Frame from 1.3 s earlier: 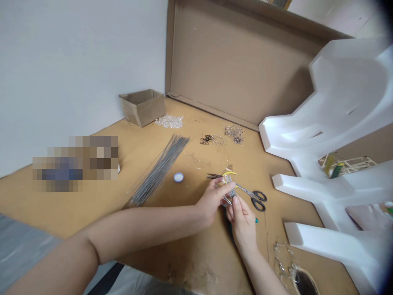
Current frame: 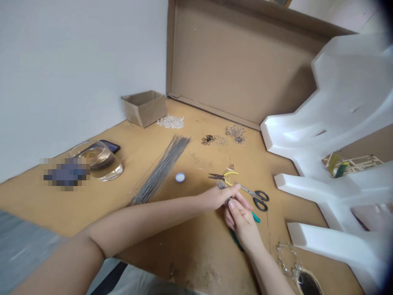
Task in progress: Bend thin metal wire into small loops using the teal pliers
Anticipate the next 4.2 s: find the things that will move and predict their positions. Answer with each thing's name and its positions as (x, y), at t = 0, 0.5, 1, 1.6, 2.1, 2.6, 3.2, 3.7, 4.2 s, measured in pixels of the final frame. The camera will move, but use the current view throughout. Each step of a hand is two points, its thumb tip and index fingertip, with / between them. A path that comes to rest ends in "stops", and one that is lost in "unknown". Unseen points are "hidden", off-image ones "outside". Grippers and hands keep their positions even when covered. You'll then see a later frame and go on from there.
small bundle of short wire pieces: (225, 191) hidden hidden (220, 206) (222, 202) (223, 200) (231, 205) (227, 204) (227, 201)
left hand: (242, 184)/(249, 211) (239, 205)/(247, 208) (226, 208)/(230, 204) (223, 212)/(228, 210) (220, 210)/(223, 210) (229, 202)/(224, 201) (243, 208)/(248, 209) (238, 201)/(245, 210) (238, 197)/(240, 206)
right hand: (230, 203)/(227, 216) (219, 212)/(218, 217) (217, 208)/(213, 210) (216, 211)/(212, 212) (217, 209)/(214, 216) (217, 208)/(213, 215) (227, 210)/(219, 218) (224, 210)/(217, 214) (224, 207)/(214, 210)

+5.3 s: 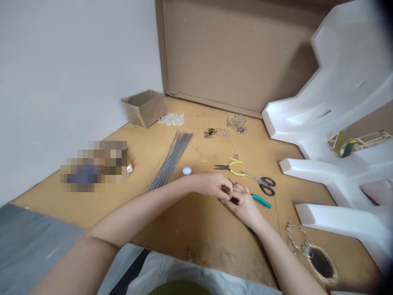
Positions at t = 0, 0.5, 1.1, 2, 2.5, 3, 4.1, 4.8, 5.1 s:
small bundle of short wire pieces: (234, 195) (234, 195) (229, 198) (230, 194) (234, 196) (232, 189) (231, 193) (236, 185) (239, 181)
left hand: (228, 199)/(230, 201) (229, 200)/(230, 201) (238, 199)/(230, 197) (235, 200)/(229, 198) (231, 200)/(230, 198) (239, 194)/(230, 192) (240, 194)/(230, 192) (245, 188)/(246, 192) (242, 185)/(247, 192)
right hand: (222, 198)/(226, 203) (222, 198)/(225, 205) (223, 207)/(220, 208) (223, 201)/(219, 203) (225, 196)/(222, 199) (225, 198)/(220, 203) (226, 201)/(220, 204) (230, 195)/(224, 198) (230, 193)/(223, 193)

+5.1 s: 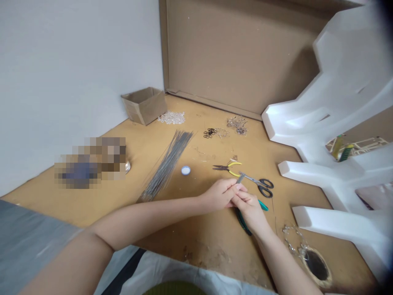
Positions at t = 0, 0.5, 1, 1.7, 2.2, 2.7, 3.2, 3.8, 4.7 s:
small bundle of short wire pieces: (238, 183) (236, 182) (236, 183) (237, 183) (237, 182) (237, 182) (232, 179) (220, 181) (207, 177)
teal-handled pliers: (244, 212) (244, 212) (244, 212) (244, 212) (244, 212) (244, 212) (244, 212) (242, 202) (238, 182)
left hand: (242, 187)/(246, 193) (242, 183)/(247, 191) (244, 183)/(250, 191) (243, 183)/(247, 191) (243, 182)/(248, 191) (243, 182)/(247, 191) (243, 177)/(243, 186) (227, 177)/(229, 186) (212, 175)/(215, 184)
right hand: (230, 194)/(222, 194) (229, 194)/(222, 192) (230, 193)/(222, 194) (230, 193)/(222, 192) (230, 193)/(221, 194) (231, 193)/(221, 195) (235, 203)/(230, 198) (247, 212)/(245, 198) (259, 190)/(239, 174)

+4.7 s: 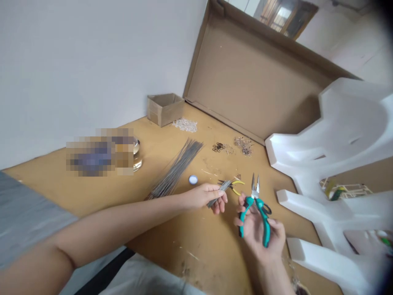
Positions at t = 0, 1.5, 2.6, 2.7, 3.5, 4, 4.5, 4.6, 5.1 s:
small bundle of short wire pieces: (220, 193) (227, 199) (227, 208) stops
teal-handled pliers: (255, 205) (245, 213) (238, 214) stops
left hand: (227, 192)/(226, 202) (229, 204)/(227, 217) (228, 212)/(226, 224) (228, 212)/(226, 224) (226, 213)/(225, 225) (227, 213)/(227, 225) (226, 214)/(226, 226) (226, 214)/(226, 227) (225, 211)/(223, 223)
right hand: (268, 216)/(249, 196) (244, 231)/(233, 213) (238, 229)/(232, 225) (238, 230)/(233, 226) (239, 230)/(229, 222) (240, 230)/(228, 218) (233, 222)/(230, 225) (232, 221)/(231, 225) (231, 217)/(230, 219)

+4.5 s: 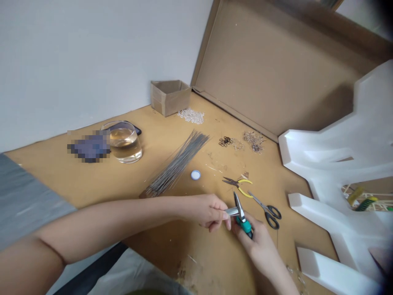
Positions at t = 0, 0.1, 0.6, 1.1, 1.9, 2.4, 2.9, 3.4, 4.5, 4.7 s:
teal-handled pliers: (243, 220) (243, 221) (241, 219) (240, 217) (244, 225) (257, 225) (255, 225) (260, 230) (264, 221) (264, 221)
right hand: (237, 227)/(234, 229) (235, 225)/(234, 229) (235, 220)/(234, 222) (232, 219)/(231, 222) (241, 235)/(233, 214) (251, 232)/(243, 214) (249, 233)/(242, 214) (250, 237)/(243, 222) (242, 215)/(240, 216) (242, 215)/(241, 217)

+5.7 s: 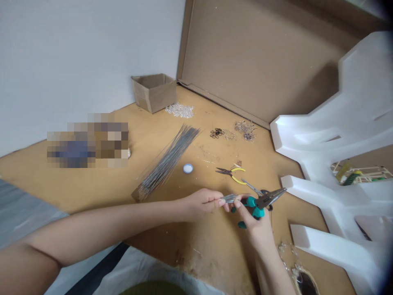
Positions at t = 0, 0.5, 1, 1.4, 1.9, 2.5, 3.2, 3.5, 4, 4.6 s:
small bundle of short wire pieces: (227, 198) (225, 197) (222, 188) (221, 188) (220, 188) (219, 189) (219, 189) (220, 186) (220, 184) (227, 197)
teal-handled pliers: (256, 206) (254, 204) (243, 204) (233, 202) (231, 200) (230, 202) (230, 202) (239, 199) (234, 205) (248, 201)
left hand: (226, 201)/(228, 212) (224, 202)/(222, 211) (220, 191)/(221, 201) (217, 190)/(219, 200) (216, 191)/(219, 204) (215, 192)/(217, 204) (217, 193)/(218, 204) (220, 188)/(218, 200) (221, 187)/(217, 198) (225, 204)/(225, 211)
right hand: (235, 201)/(236, 204) (236, 200)/(234, 201) (237, 211)/(229, 200) (229, 211)/(224, 207) (227, 210)/(220, 211) (229, 211)/(224, 210) (229, 211)/(221, 207) (232, 203)/(229, 204) (228, 204)/(237, 197) (224, 202)/(222, 195)

